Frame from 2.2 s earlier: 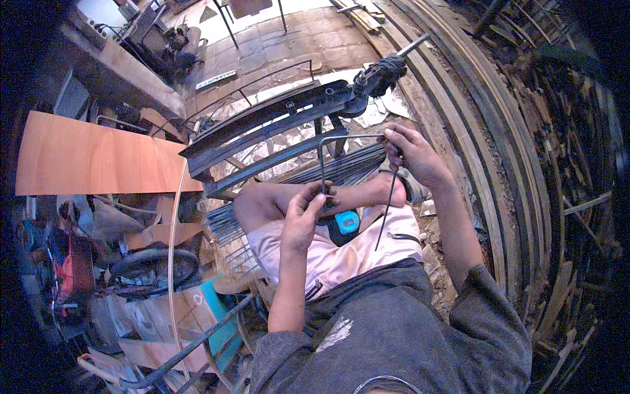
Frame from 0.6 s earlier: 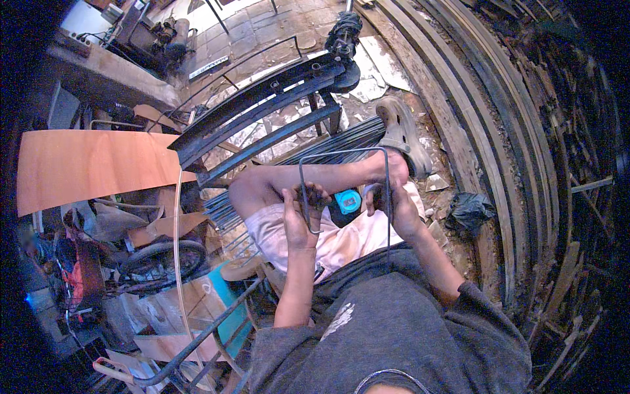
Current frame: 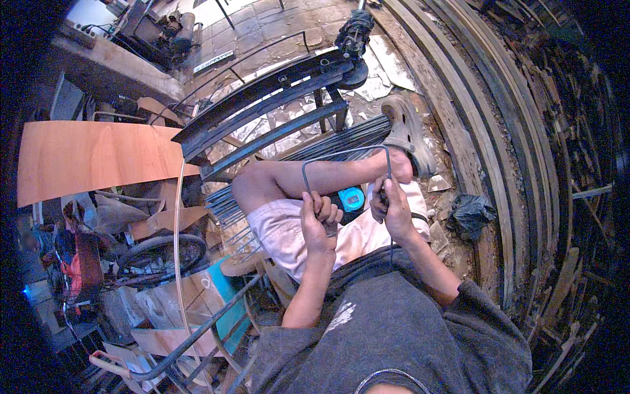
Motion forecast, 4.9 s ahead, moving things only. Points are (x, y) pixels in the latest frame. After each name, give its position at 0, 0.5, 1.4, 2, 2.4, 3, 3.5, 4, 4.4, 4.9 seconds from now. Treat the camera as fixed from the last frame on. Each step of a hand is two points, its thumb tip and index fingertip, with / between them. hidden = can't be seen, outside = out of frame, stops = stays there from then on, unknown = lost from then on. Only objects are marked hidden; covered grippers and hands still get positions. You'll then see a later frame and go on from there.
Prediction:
bent thin steel rod: (345, 152) (363, 126) (325, 124) (342, 110) (341, 131) (335, 132) (328, 133) (318, 163) (323, 167) (328, 182)
left hand: (301, 192)/(315, 212) (283, 175)/(320, 162) (291, 178)/(307, 189) (269, 176)/(312, 163) (300, 174)/(320, 194) (256, 166)/(295, 159) (245, 186)/(285, 150) (291, 158)/(307, 169) (303, 154)/(322, 166) (320, 167)/(334, 180)
right hand: (390, 179)/(375, 190) (409, 154)/(391, 158) (381, 181)/(371, 180) (405, 161)/(391, 176) (396, 180)/(393, 200) (401, 172)/(393, 194) (386, 180)/(375, 201) (389, 181)/(384, 197) (395, 169)/(396, 182) (392, 145)/(397, 140)

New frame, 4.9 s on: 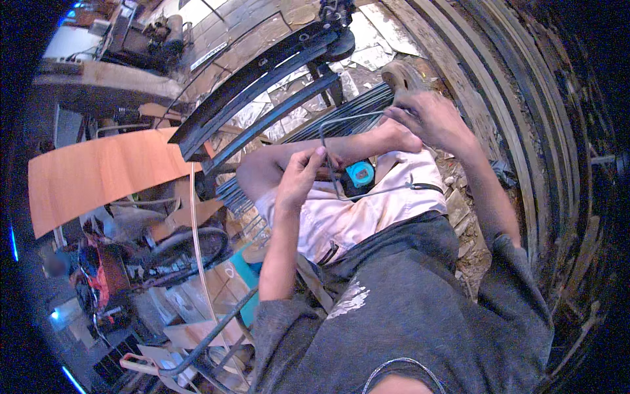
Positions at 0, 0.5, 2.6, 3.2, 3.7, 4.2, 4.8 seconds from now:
bent thin steel rod: (328, 160) (312, 89) (291, 44) stops
cloth-wrapped metal bender lever: (336, 10) (336, 10) (336, 10) (336, 10) (340, 4) (412, 50) (395, 29)
left hand: (317, 145)/(335, 157) (278, 135)/(300, 115) (284, 104)/(260, 81) (294, 110)/(272, 87) (288, 108)/(265, 86) (288, 110)/(263, 85) (291, 109)/(271, 88)
right hand: (391, 113)/(397, 107) (392, 57)/(403, 62) (357, 52)/(347, 39) (362, 61)/(351, 44) outside (435, 42)/(453, 57) (435, 39)/(453, 33)

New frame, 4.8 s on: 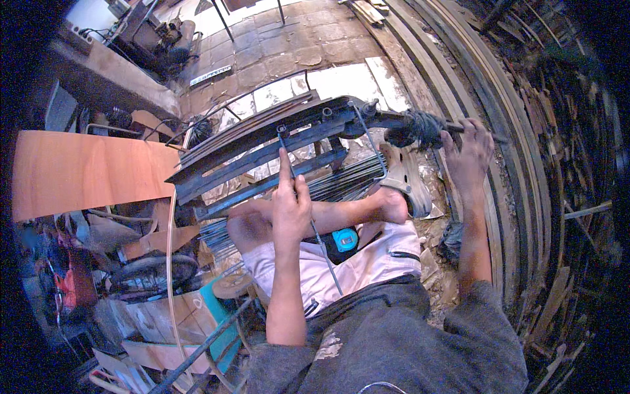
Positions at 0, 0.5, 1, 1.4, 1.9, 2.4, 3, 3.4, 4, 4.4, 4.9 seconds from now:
bent thin steel rod: (315, 110) (314, 109) (314, 103) (319, 120) (361, 352) (343, 238) (347, 241) (347, 265) (348, 273) (351, 258) (254, 185)
cloth-wrapped metal bender lever: (418, 128) (363, 66) stops
left hand: (300, 178)/(282, 150) (301, 173)/(276, 147) (243, 115)/(250, 122) (253, 150)/(258, 140) (290, 278)/(290, 236) (284, 207)/(290, 198) (287, 215)/(291, 207) (289, 211)/(292, 206) (290, 217)/(295, 212) (324, 274)/(323, 258) (264, 210)/(258, 188)
right hand: (445, 131)/(462, 126) (370, 140)/(361, 142) (371, 72)/(373, 87) (385, 125)/(382, 118) (468, 243)/(455, 220) (390, 167)/(380, 156) (381, 185)/(374, 174) (377, 190)/(372, 183) (383, 196)/(378, 194) (372, 253)/(371, 237) (380, 132)/(390, 121)

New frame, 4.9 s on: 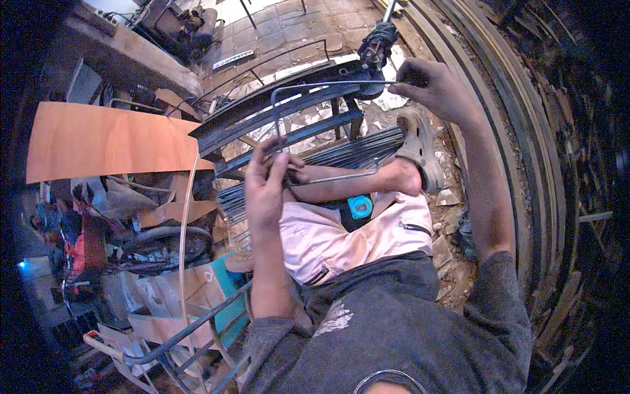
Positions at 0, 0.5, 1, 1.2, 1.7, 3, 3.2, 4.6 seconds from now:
bent thin steel rod: (278, 130) (311, 118) (312, 117) (311, 118) (313, 119) (313, 121) (311, 122) (313, 129)
cloth-wrapped metal bender lever: (379, 41) (379, 41) (379, 41) (379, 41) (379, 41) (388, 43) (385, 45) (429, 66)
left hand: (284, 154)/(280, 135) (317, 127)/(308, 111) (321, 127)/(310, 110) (319, 129)/(310, 110) (319, 126)/(312, 108) (320, 131)/(308, 113) (318, 131)/(307, 113) (382, 131)/(404, 122)
right hand: (396, 90)/(404, 82) (388, 63)/(394, 60) (388, 63)/(393, 57) (386, 68)/(395, 63) (392, 58)/(394, 53) (401, 19)/(391, 12) (390, 21)/(391, 15) (446, 51)/(446, 47)

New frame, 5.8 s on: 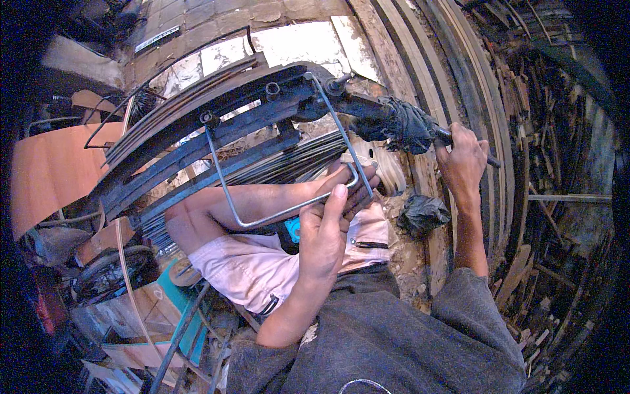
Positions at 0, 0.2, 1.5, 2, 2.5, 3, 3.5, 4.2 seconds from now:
bent thin steel rod: (220, 177) (221, 179) (224, 172) (232, 158) (227, 166) (228, 160) (236, 153) (180, 225)
cloth-wrapped metal bender lever: (404, 124) (403, 128) (403, 129) (400, 134) (401, 137) (414, 143) (406, 167) (406, 167)
left hand: (339, 185)/(354, 166) (338, 188)/(351, 166) (334, 167)/(353, 162) (339, 150)/(355, 156) (336, 158)/(353, 161) (343, 153)/(357, 161) (272, 177)/(273, 160) (134, 209)/(133, 166)
right hand: (443, 140)/(452, 134) (441, 147)/(452, 137) (446, 149)/(458, 139) (448, 159)/(458, 146) (445, 162)/(455, 154) (444, 162)/(454, 148) (346, 157)/(340, 154) (346, 163)/(315, 156)

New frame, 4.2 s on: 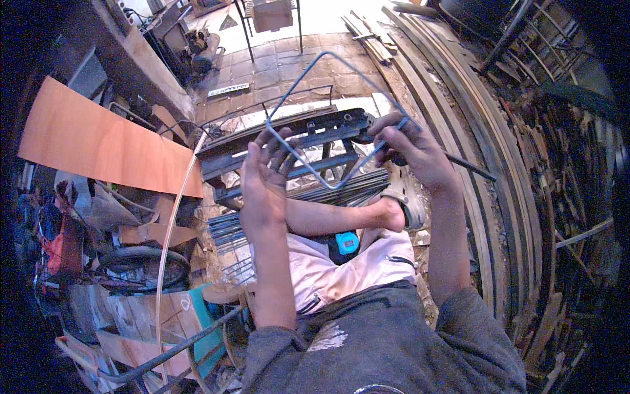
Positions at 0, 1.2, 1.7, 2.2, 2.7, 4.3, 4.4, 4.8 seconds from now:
bent thin steel rod: (298, 158) (322, 152) (312, 152) (310, 159) stops
cloth-wrapped metal bender lever: (413, 148) (413, 148) (413, 148) (413, 148) (413, 148) (373, 87) (373, 87) (378, 89)
left hand: (270, 143)/(271, 128) (330, 166)/(320, 147) (314, 154)/(305, 142) (316, 160)/(306, 146) stops
right hand: (387, 125)/(374, 129) (391, 151)/(391, 146) (380, 146)/(378, 127) (379, 154)/(378, 132) (402, 93)/(394, 78) (387, 69)/(385, 69) stops

